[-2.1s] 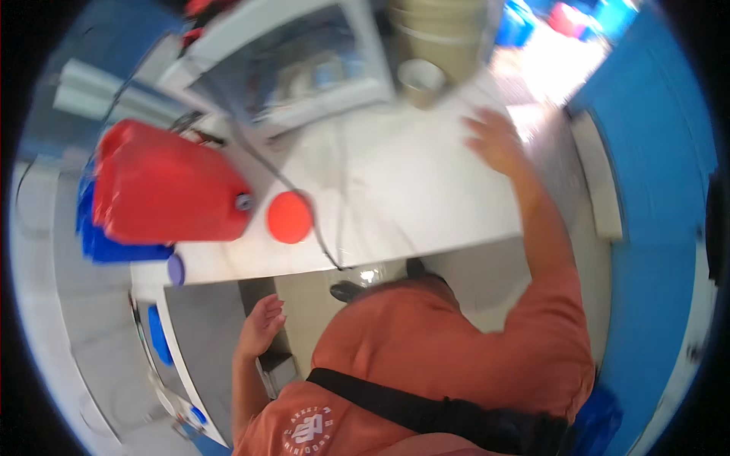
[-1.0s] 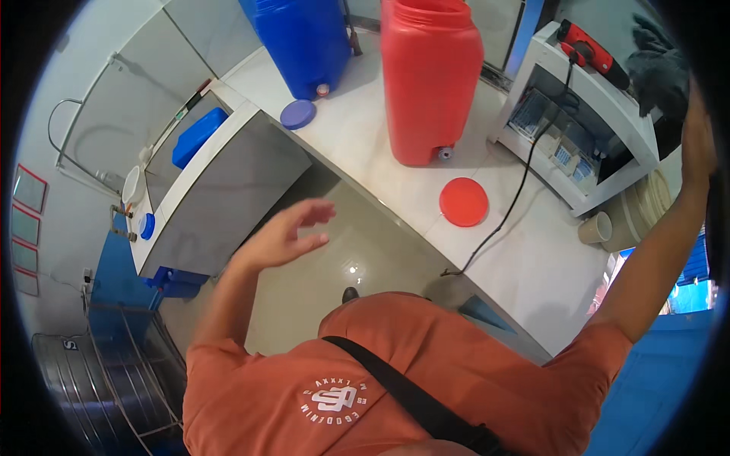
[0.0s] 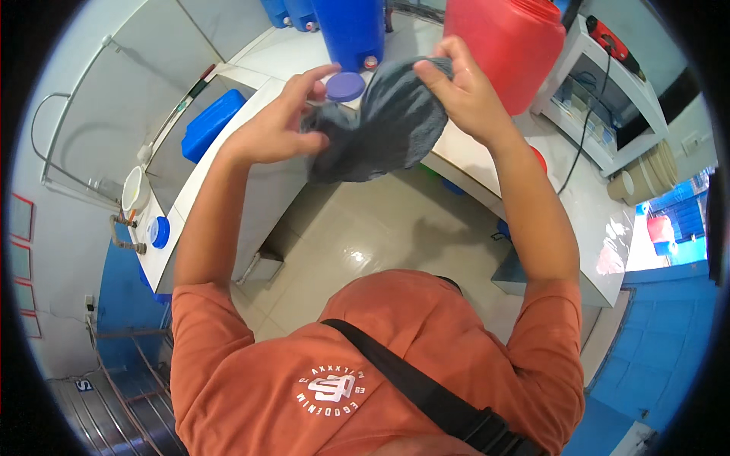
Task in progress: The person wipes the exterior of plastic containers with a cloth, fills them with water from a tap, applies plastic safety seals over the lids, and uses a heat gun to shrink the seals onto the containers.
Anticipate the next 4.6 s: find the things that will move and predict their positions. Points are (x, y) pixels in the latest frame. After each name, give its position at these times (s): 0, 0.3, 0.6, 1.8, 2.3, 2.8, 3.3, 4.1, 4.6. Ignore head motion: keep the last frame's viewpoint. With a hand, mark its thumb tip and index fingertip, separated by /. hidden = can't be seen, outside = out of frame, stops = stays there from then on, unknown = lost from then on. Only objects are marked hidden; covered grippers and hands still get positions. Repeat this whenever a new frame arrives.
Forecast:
gray cloth: (382, 125) (444, 160) (512, 198) (558, 307) (571, 343) (566, 309) (578, 379) (575, 366) (626, 363)
left hand: (334, 122)/(341, 83) (425, 126)/(426, 106) (494, 170)/(491, 155) (571, 281)/(558, 310) (555, 353)/(568, 344) (580, 314)/(569, 314) (576, 361)/(592, 385) (570, 374)/(586, 368) (632, 353)/(625, 360)
right hand: (413, 66)/(428, 69) (451, 140)/(457, 105) (544, 234)/(547, 224) (588, 315)/(588, 304) (560, 362)/(575, 335) (584, 317)/(581, 303) (570, 374)/(587, 390) (564, 371)/(567, 369) (606, 373)/(628, 373)

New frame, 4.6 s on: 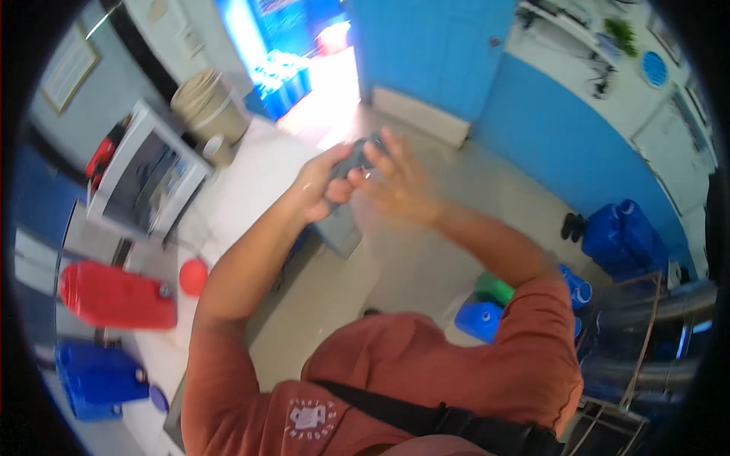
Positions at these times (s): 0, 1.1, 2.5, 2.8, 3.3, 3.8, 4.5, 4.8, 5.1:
gray cloth: (357, 160) hidden (74, 293) (154, 318) (122, 326) (106, 302) (126, 262) (105, 274) (82, 287)
left hand: (349, 148)/(358, 158) (324, 201)/(332, 182) (59, 315)/(62, 304) (61, 303)/(68, 283) (63, 303)/(76, 288) stops
right hand: (373, 187)/(357, 166) (320, 227)/(323, 218) (86, 289)/(76, 281) (162, 323)/(158, 331) (140, 331)/(137, 335) (129, 312)/(124, 318) (122, 260)/(118, 257) (72, 258)/(73, 267) (93, 294)/(83, 291)

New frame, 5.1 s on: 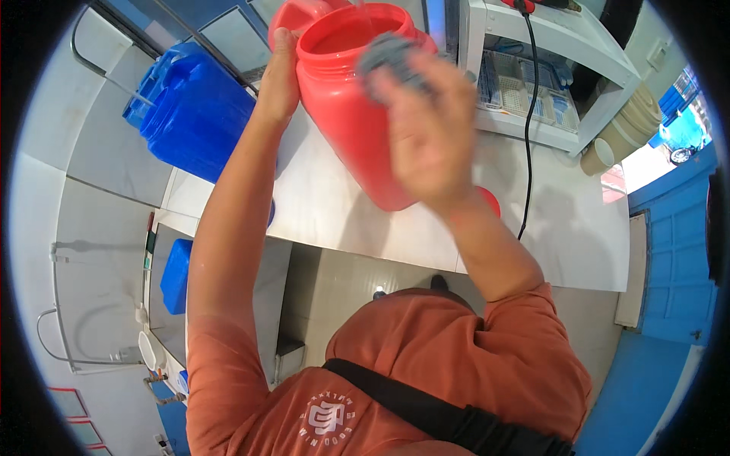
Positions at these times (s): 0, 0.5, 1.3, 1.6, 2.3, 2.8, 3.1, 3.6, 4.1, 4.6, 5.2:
gray cloth: (390, 64) (356, 42) (297, 133) (281, 56) (289, 89) (283, 78) (371, 207) (419, 58) (435, 115) (493, 188) (494, 166)
red round lid: (487, 203) (487, 203) (487, 203) (487, 203) (487, 203) (487, 203) (487, 203) (487, 203) (487, 203) (479, 205) (488, 168)
left hand: (274, 29)/(320, 32) (262, 11)/(331, 26) (269, 196)/(273, 121) (295, 66)/(288, 54) (300, 94)/(289, 80) (294, 85)/(288, 75) (364, 197)/(362, 191) (316, 128)/(261, 88) (342, 125)/(279, 84) (483, 231)/(468, 175) (456, 140)/(506, 146)
right hand: (402, 102)/(386, 74) (308, 138)/(303, 113) (319, 178)/(307, 163) (456, 83)/(470, 48) (453, 94)/(457, 56) (445, 95)/(453, 56) (440, 139)/(451, 103) (442, 58)/(440, 27) (452, 126)/(455, 98) (495, 190)/(496, 174) (507, 189)/(495, 161)

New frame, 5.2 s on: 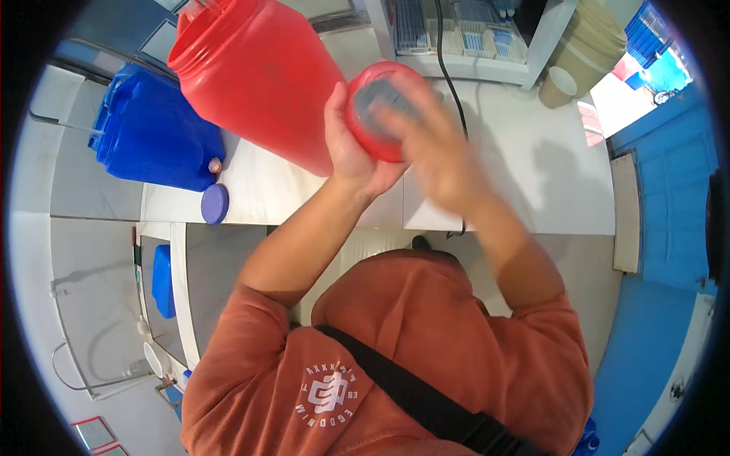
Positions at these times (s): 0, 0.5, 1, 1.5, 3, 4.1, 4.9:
gray cloth: (381, 107) (474, 139) (366, 191) (159, 185) (147, 122) (122, 126) (130, 151)
red round lid: (382, 112) (402, 157) (411, 158) stops
left hand: (343, 91)/(407, 84) (375, 131)/(407, 127) (264, 191)/(253, 186) (219, 203)/(212, 186) (99, 149)/(121, 127) (100, 146)/(123, 124) (111, 187)/(125, 151)
right hand: (408, 129)/(377, 101) (480, 148)/(478, 119) (386, 191)/(362, 167) (176, 190)/(149, 192) (150, 134)/(140, 120) (130, 128)/(125, 130) (129, 180)/(123, 168)

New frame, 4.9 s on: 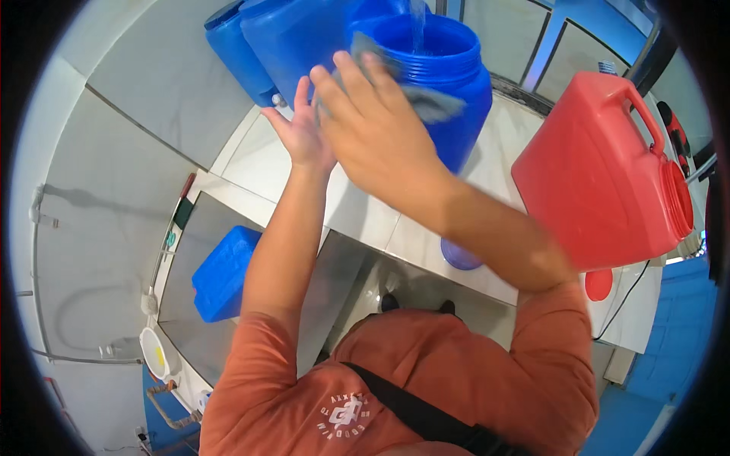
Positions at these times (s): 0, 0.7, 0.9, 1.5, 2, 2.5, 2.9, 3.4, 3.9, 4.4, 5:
gray cloth: (399, 91) (385, 98) (350, 114) (339, 51) (356, 164) (330, 71) (340, 134) (361, 173) (477, 160) (472, 113) (649, 143)
left hand: (258, 105)/(310, 69) (278, 181)/(293, 127) (330, 136)/(326, 102) (338, 50)/(345, 44) (362, 159)/(355, 138) (338, 81)/(348, 74) (351, 127)/(343, 111) (366, 155)/(369, 149) (403, 190)/(349, 130) (350, 105)/(325, 67) (306, 56)/(334, 41)
right hand: (351, 129)/(347, 99) (331, 152)/(313, 114) (365, 196)/(333, 175) (452, 155)/(481, 122) (474, 117)/(472, 101) (439, 96)/(437, 86) (473, 117)/(473, 110) (471, 227)/(469, 218) (493, 176)/(501, 142) (509, 148)/(511, 111) (651, 200)/(655, 189)

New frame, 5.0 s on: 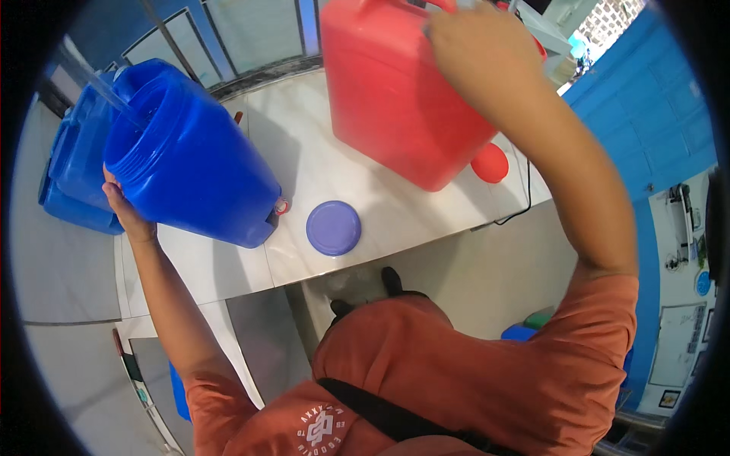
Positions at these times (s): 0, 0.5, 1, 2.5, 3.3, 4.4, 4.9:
gray cloth: (447, 14) (305, 109) hidden (550, 28) (550, 28) hidden hidden
purple round lid: (334, 228) (334, 228) (334, 228) (332, 224) (342, 324) hidden (132, 123)
printed plastic safety seal: hidden hidden hidden hidden hidden (528, 128) (494, 180)
left hand: (100, 186)/(116, 151) (103, 184)/(116, 136) (259, 337)/(241, 310) (353, 239)/(311, 212) (364, 324)/(305, 316) (174, 78)/(133, 81) (117, 147)/(98, 182)
right hand: (469, 61)/(468, 48) (306, 102)/(300, 91) (249, 121)/(252, 115) (418, 57)/(407, 51) (467, 55)/(463, 52) (552, 134)/(546, 126) (503, 178)/(500, 169)

